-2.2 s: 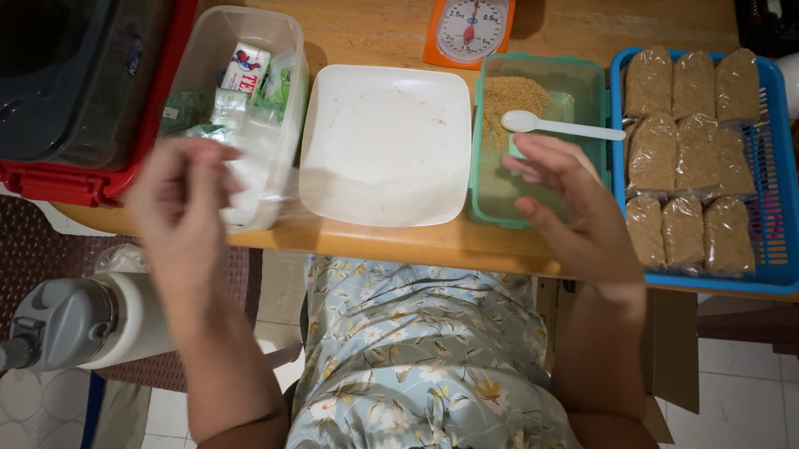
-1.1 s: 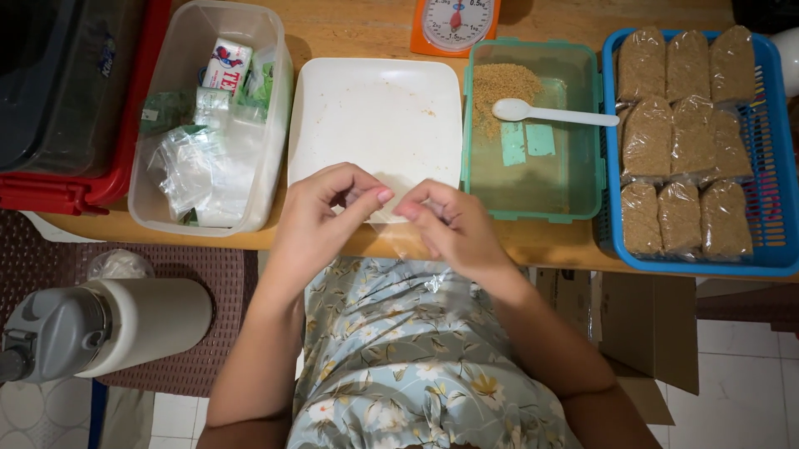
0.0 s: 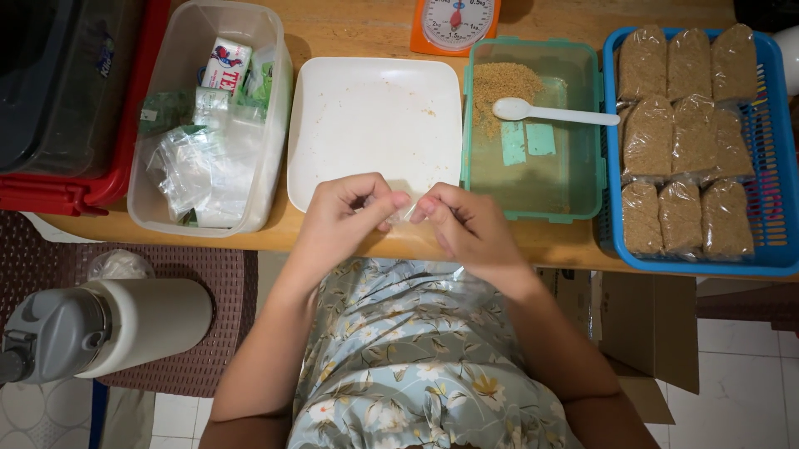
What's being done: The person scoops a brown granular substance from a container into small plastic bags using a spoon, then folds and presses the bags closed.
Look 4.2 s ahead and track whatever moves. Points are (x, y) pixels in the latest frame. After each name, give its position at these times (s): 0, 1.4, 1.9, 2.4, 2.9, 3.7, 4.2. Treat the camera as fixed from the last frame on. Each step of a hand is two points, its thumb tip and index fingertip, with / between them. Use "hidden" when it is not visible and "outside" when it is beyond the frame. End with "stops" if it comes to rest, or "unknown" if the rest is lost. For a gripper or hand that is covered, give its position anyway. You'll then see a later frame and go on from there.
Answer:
small clear plastic bag: (408, 212) (404, 173) (402, 170) (410, 136) (419, 123) (453, 119) (451, 104)
left hand: (407, 197)/(397, 216) (410, 145)/(406, 147) (391, 131)/(386, 141) (421, 155)/(412, 149) (409, 123)/(403, 128) (443, 118)/(439, 121) (460, 95)/(457, 103)
right hand: (426, 199)/(417, 225) (416, 150)/(416, 139) (417, 149)/(416, 149) (428, 131)/(420, 137) (426, 138)/(425, 129) (464, 127)/(465, 135) (539, 126)/(553, 106)

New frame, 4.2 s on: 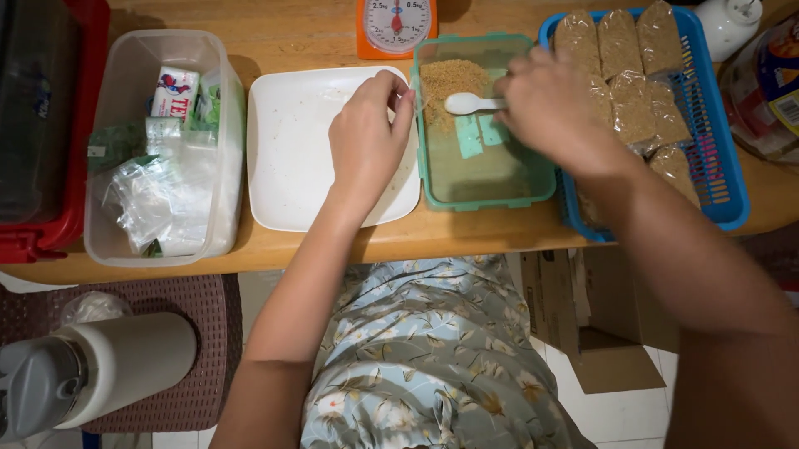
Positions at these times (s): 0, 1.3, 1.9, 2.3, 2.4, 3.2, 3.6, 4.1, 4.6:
small clear plastic bag: (397, 105) (422, 96) (416, 86) (424, 87) (426, 86) (428, 86) (438, 90) (433, 82) (440, 76)
white plastic spoon: (494, 104) (479, 100) (468, 98) (484, 97) (487, 95) (488, 95) (490, 97) (461, 79) (471, 65)
left hand: (404, 95)/(403, 103) (433, 87)/(433, 95) (414, 81)/(410, 82) (425, 78)/(434, 54) (426, 77)/(434, 56) (426, 75)/(425, 78) (436, 77)/(433, 78) (429, 69)/(430, 68) (440, 59)/(432, 69)
right hand: (490, 116)/(501, 96) (472, 107)/(474, 101) (463, 106)/(465, 97) (483, 102)/(482, 94) (488, 100)/(487, 91) (496, 104)/(492, 89) (498, 104)/(492, 100) (473, 71)/(482, 66) (504, 56)/(500, 60)

